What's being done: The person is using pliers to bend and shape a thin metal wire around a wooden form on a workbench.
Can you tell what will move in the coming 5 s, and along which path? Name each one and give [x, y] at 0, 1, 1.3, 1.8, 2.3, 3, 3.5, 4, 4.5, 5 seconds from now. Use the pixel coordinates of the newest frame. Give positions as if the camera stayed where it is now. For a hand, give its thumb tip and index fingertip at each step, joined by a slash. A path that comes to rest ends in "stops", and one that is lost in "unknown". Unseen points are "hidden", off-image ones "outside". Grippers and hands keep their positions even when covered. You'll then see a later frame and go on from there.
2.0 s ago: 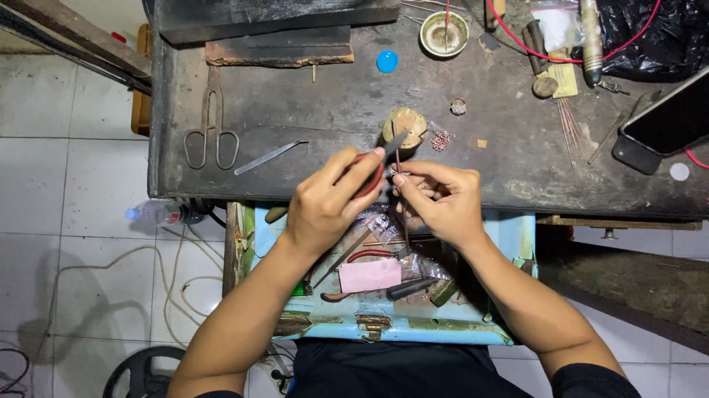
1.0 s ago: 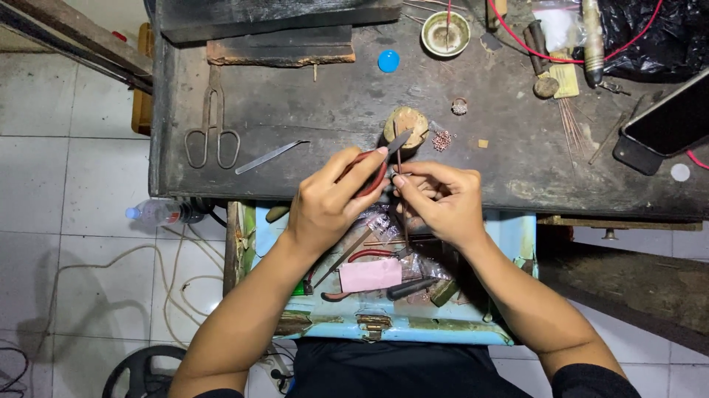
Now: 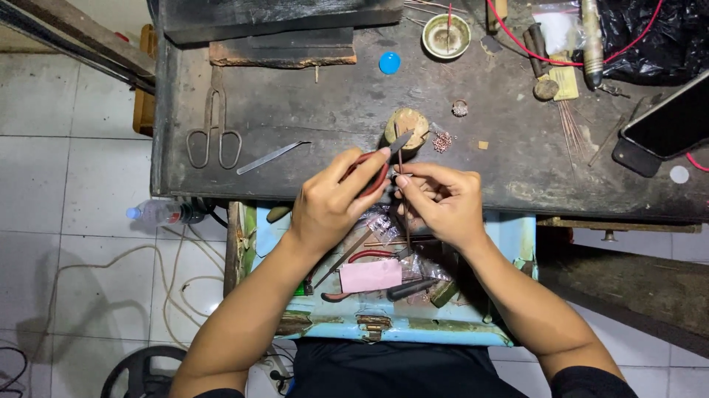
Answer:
red-handled pliers: [379, 163] [376, 163] [372, 158] [377, 163] [377, 163] [288, 136] hidden hidden hidden [373, 167]
left hand: [383, 176]/[384, 154] [382, 174]/[381, 154] [377, 170]/[378, 151] [382, 178]/[384, 156] [383, 177]/[382, 154] [302, 134]/[294, 115] unknown
right hand: [405, 179]/[400, 170] [405, 181]/[403, 171] [407, 200]/[403, 191] [407, 196]/[403, 189] [407, 196]/[402, 188] [408, 195]/[404, 188] stops

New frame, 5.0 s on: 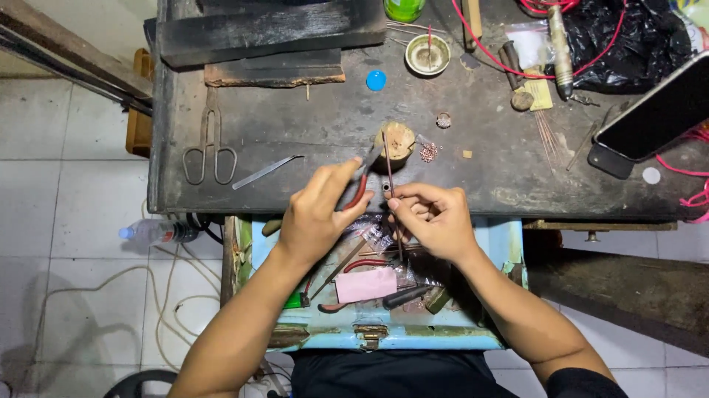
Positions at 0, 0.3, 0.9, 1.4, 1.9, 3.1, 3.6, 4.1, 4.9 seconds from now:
left hand: [371, 189]/[359, 160] [373, 184]/[371, 160] [376, 184]/[372, 164] [375, 184]/[370, 164] [377, 184]/[372, 163] [371, 181]/[365, 160] stops

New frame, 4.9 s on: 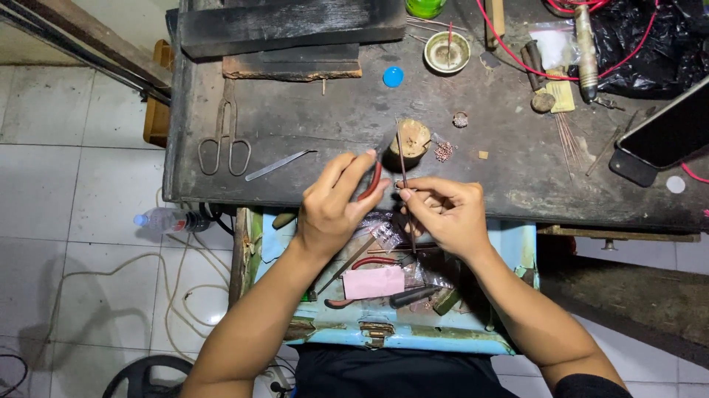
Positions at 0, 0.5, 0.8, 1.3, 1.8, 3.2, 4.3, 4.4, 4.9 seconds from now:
thin copper wire rod: [405, 186] [406, 188] [402, 186] [401, 174] [402, 168] stops
right hand: [411, 193]/[407, 185] [411, 194]/[407, 185] [407, 209]/[402, 200] [405, 203]/[399, 199] [405, 196]/[397, 192] [407, 190]/[403, 184] stops

